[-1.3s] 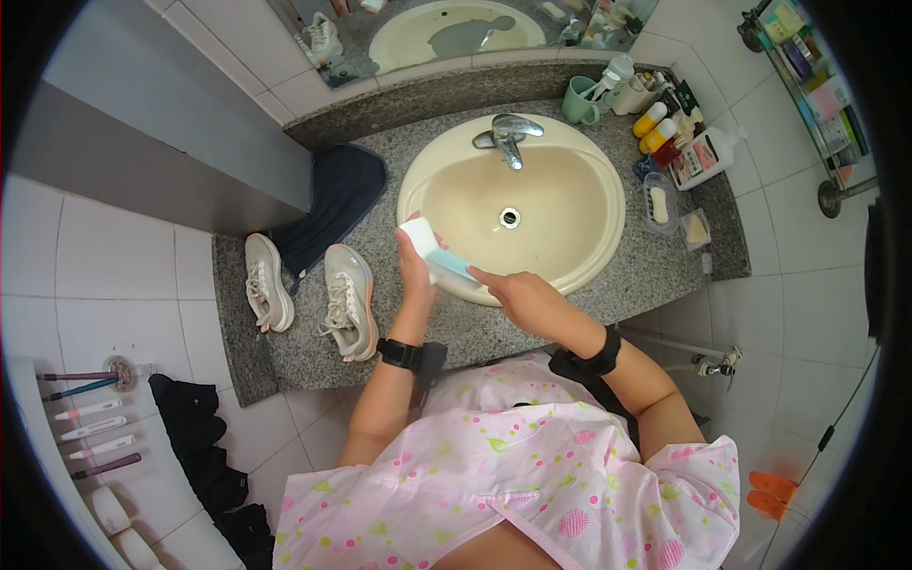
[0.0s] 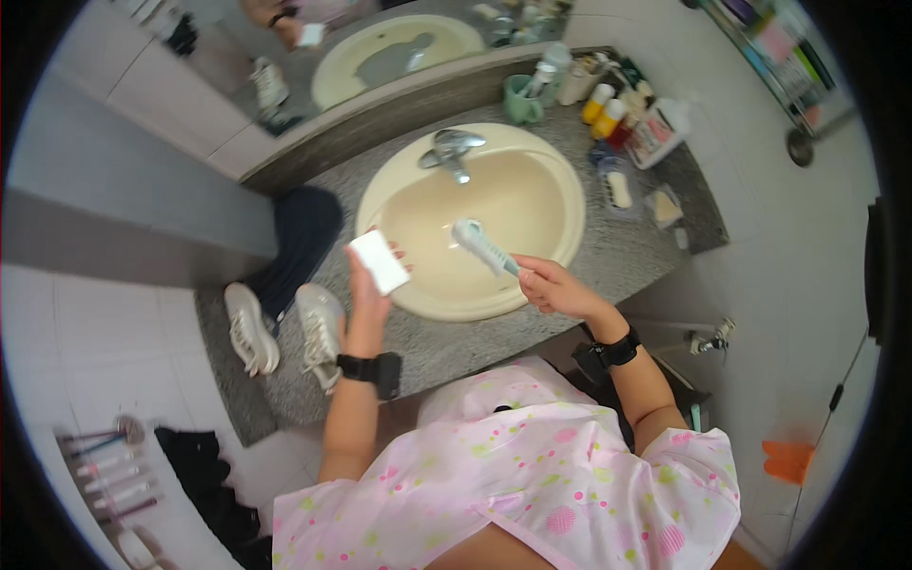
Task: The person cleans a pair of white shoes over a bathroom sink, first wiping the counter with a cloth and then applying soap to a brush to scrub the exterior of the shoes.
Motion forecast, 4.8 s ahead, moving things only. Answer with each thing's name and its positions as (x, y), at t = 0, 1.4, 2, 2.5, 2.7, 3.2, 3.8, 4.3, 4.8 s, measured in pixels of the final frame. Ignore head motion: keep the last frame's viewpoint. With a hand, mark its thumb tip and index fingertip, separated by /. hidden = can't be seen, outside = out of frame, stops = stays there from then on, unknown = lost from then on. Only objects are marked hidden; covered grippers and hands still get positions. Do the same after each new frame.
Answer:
light blue scrub brush: (489, 251) (627, 256) (491, 239) (458, 232) (430, 277) (452, 239) (515, 144) (472, 119) (489, 149)
white soap bar: (379, 262) (622, 185) stops
left hand: (344, 246)/(376, 228) (573, 185)/(582, 193) (424, 206)/(474, 191) (384, 228)/(448, 211) (361, 233)/(420, 210) (371, 230)/(435, 216) (408, 210)/(454, 210) (448, 190)/(474, 196) (463, 206)/(467, 208)
right hand: (518, 282)/(498, 267) (640, 285)/(629, 271) (523, 282)/(513, 243) (495, 277)/(474, 240) (480, 315)/(447, 283) (482, 271)/(472, 235) (517, 156)/(506, 159) (471, 142)/(467, 154) (489, 165)/(481, 173)

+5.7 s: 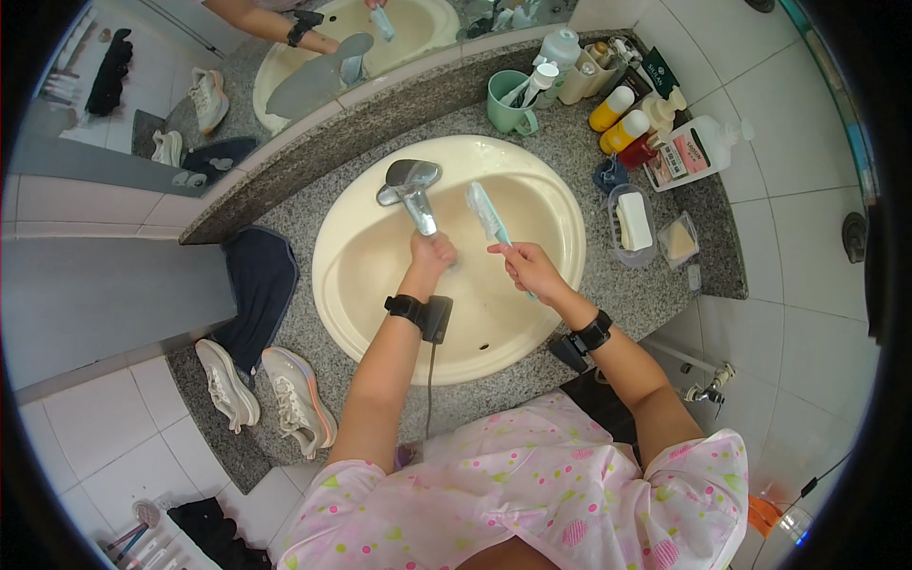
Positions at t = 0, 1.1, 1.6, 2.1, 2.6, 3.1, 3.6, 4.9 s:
light blue scrub brush: (494, 225) (495, 234) (490, 237) (488, 238) (493, 238) (489, 251) (454, 257) (487, 285)
left hand: (428, 220)/(427, 241) (444, 237)/(438, 233) (435, 237)/(431, 226) (435, 230)/(435, 225) (426, 252)/(428, 238) (443, 288)/(453, 265) (432, 291)/(432, 269) (313, 348)/(298, 322)
right hand: (502, 246)/(490, 254) (503, 258)/(490, 265) (500, 259)/(488, 267) (497, 259)/(485, 269) (501, 259)/(490, 268) (500, 269)/(488, 280) (463, 265)/(450, 275) (505, 307)/(499, 311)

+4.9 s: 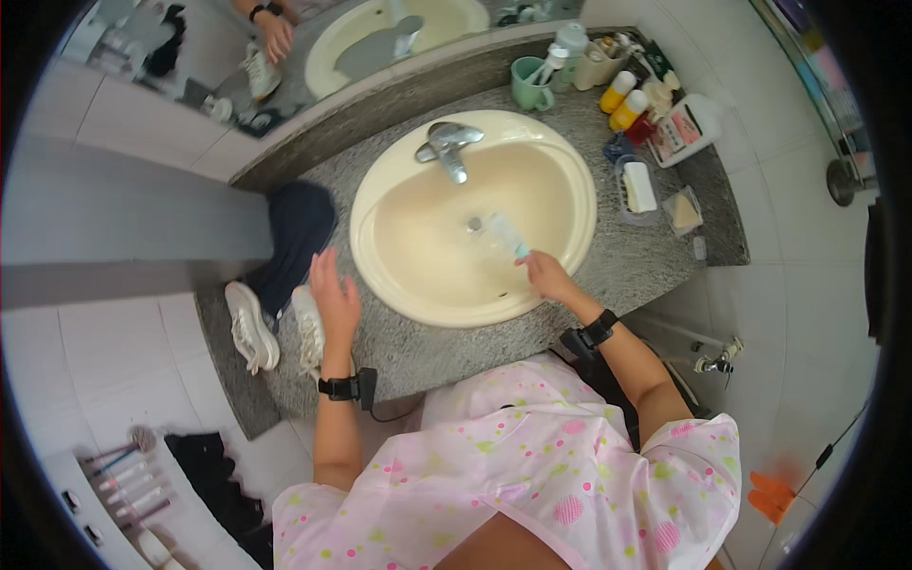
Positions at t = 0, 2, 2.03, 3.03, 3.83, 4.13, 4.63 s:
light blue scrub brush: (512, 239) (502, 236) (498, 233) (485, 228) (367, 290) (360, 317) (367, 287)
white sneaker with peach trim: (308, 328) (343, 343) (341, 344) (348, 335) (346, 325) (347, 320) (350, 318)
left hand: (348, 278)/(338, 250) (314, 341)/(325, 335) (315, 342)/(325, 336) (331, 330)/(343, 329) (339, 317)/(351, 310) stops
right hand: (527, 260)/(521, 266) (503, 254)/(498, 254) (503, 251)/(500, 248) (501, 234)/(493, 220) (411, 316)/(380, 289) (402, 326)/(368, 306) (405, 328)/(370, 309)

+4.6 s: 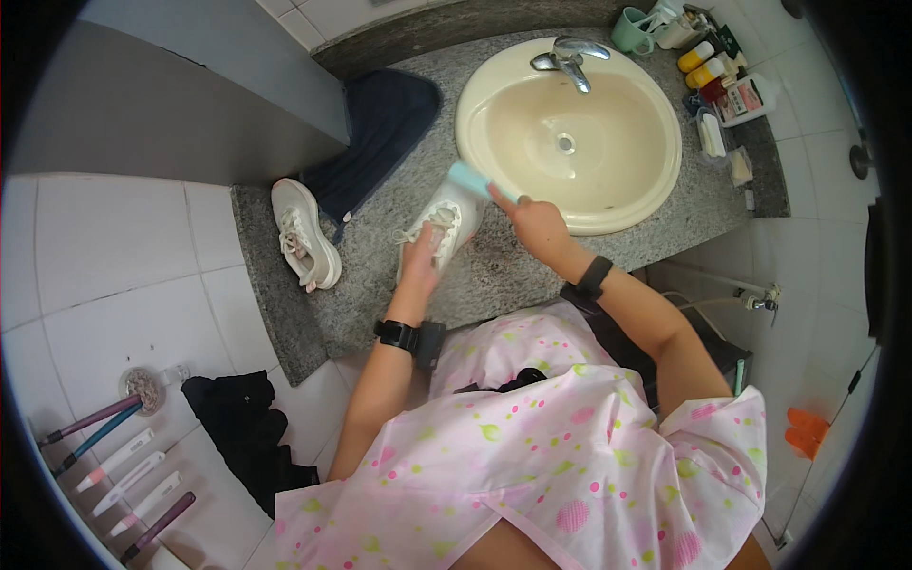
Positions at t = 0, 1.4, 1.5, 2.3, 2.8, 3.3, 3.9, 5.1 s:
light blue scrub brush: (477, 184) (480, 220) (491, 192) (489, 202) (491, 202) (482, 228) (476, 225) (459, 206)
right hand: (514, 234)/(480, 208) (526, 249)/(492, 220) (531, 231)/(506, 194) (530, 248)/(498, 218) (531, 247)/(507, 210) (523, 261)/(496, 230) (520, 256)/(491, 226) (501, 235)/(470, 207)

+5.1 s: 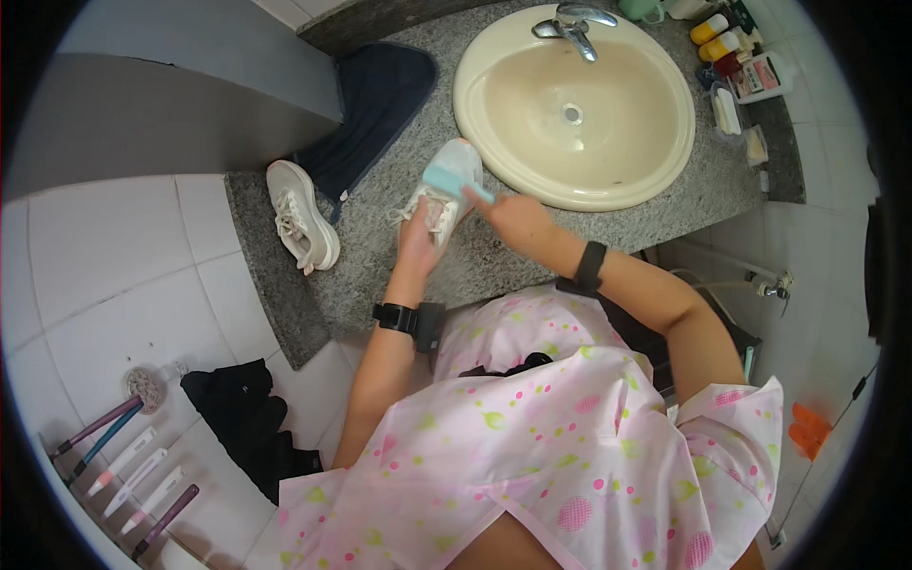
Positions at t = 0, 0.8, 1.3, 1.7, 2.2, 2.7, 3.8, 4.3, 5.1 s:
light blue scrub brush: (455, 184) (459, 178) (469, 165) (467, 172) (472, 159) (540, 142) (490, 194) (577, 124) (525, 125)
right hand: (500, 212)/(466, 184) (510, 201)/(482, 166) (512, 205)/(481, 173) (514, 204)/(483, 173) (516, 202)/(488, 165) (567, 166)/(544, 154) (526, 218)/(507, 195) (589, 142)/(584, 125) (556, 153)/(535, 127)

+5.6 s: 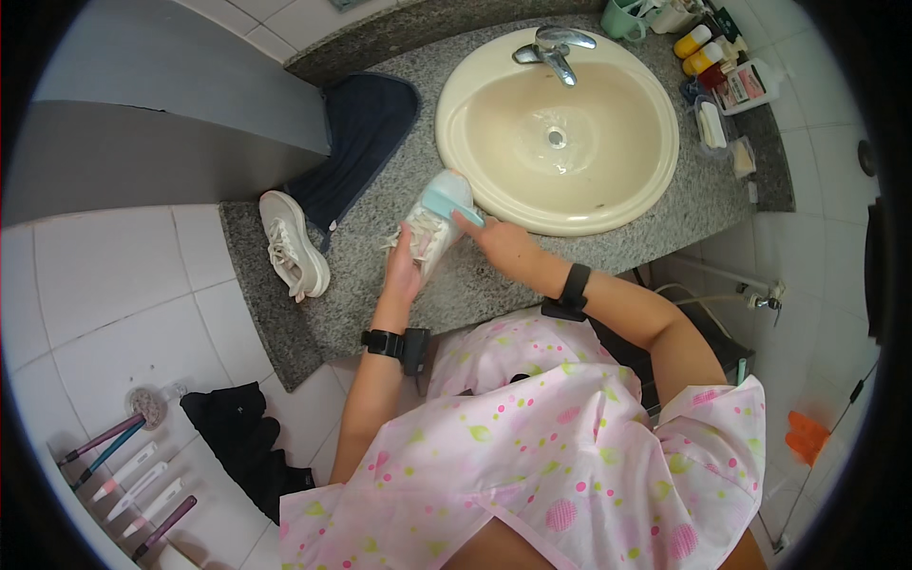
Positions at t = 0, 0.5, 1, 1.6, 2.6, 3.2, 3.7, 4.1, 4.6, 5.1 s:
light blue scrub brush: (450, 208) (459, 174) (450, 208) (459, 195) (509, 160) (465, 180) (456, 204) (454, 203) (465, 188) (467, 198)
right hand: (496, 228)/(466, 197) (490, 216)/(466, 183) (495, 226)/(465, 194) (498, 208)/(480, 183) (535, 185)/(522, 160) (495, 226)/(469, 196) (496, 227)/(472, 194) (497, 227)/(470, 193) (499, 226)/(475, 193) (508, 231)/(479, 198)

